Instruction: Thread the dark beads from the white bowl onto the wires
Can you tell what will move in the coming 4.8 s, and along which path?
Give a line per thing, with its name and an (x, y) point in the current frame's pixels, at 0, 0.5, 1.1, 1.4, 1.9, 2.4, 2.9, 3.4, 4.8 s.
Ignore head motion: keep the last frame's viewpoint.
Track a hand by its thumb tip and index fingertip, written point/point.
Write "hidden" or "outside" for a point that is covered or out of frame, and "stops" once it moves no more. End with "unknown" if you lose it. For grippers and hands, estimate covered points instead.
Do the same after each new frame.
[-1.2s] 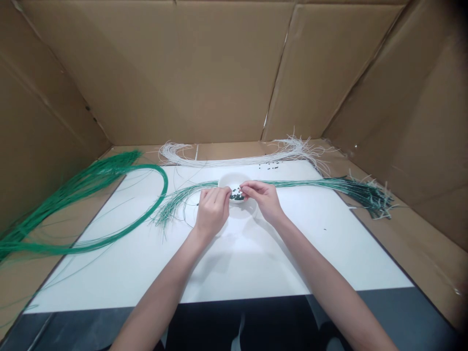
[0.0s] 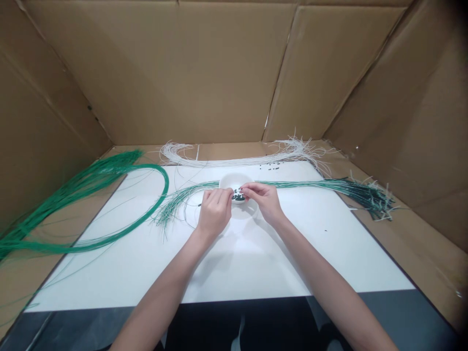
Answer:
thin wire with dark beads: (200, 206) (198, 206) (199, 205) (200, 205) (200, 205) (200, 205) (192, 205) (194, 205) (200, 195)
left hand: (232, 196)/(234, 195) (230, 195)/(232, 195) (232, 196)/(235, 195) (233, 197)/(235, 196) (232, 197)/(235, 196) (232, 197)/(235, 196) (220, 189)/(221, 191) (221, 191)/(223, 192) (226, 188)/(229, 189)
right hand: (243, 190)/(242, 190) (243, 192)/(239, 189) (242, 193)/(241, 192) (241, 194)/(240, 192) (243, 193)/(241, 192) (240, 197)/(237, 192) (237, 199)/(227, 192) (237, 194)/(234, 197) (239, 185)/(239, 184)

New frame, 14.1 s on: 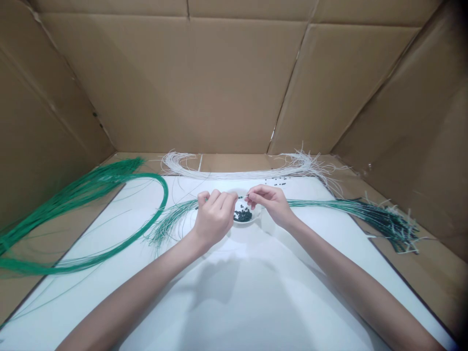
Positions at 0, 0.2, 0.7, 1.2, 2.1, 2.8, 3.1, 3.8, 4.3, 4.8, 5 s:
thin wire with dark beads: (196, 208) (196, 208) (196, 207) (195, 208) (195, 209) (194, 208) (187, 203) (190, 202) (192, 201) (191, 201) (188, 201)
small dark bead: hidden hidden hidden hidden hidden hidden hidden hidden hidden (236, 201) (243, 190)
left hand: (234, 200)/(236, 201) (234, 200)/(236, 201) (234, 200)/(236, 201) (234, 200)/(235, 201) (233, 201)/(235, 201) (233, 199)/(235, 201) (227, 192)/(228, 193) (226, 194)/(227, 195) (225, 195)/(227, 197) (226, 195)/(228, 197) (225, 192)/(227, 193)
right hand: (251, 196)/(249, 199) (249, 197)/(249, 198) (250, 196)/(249, 195) (250, 197)/(249, 195) (252, 196)/(250, 197) (251, 197)/(249, 198) (247, 203)/(243, 205) (242, 215)/(235, 214) (247, 206)/(241, 208) (243, 205)/(235, 204) (246, 194)/(243, 190)

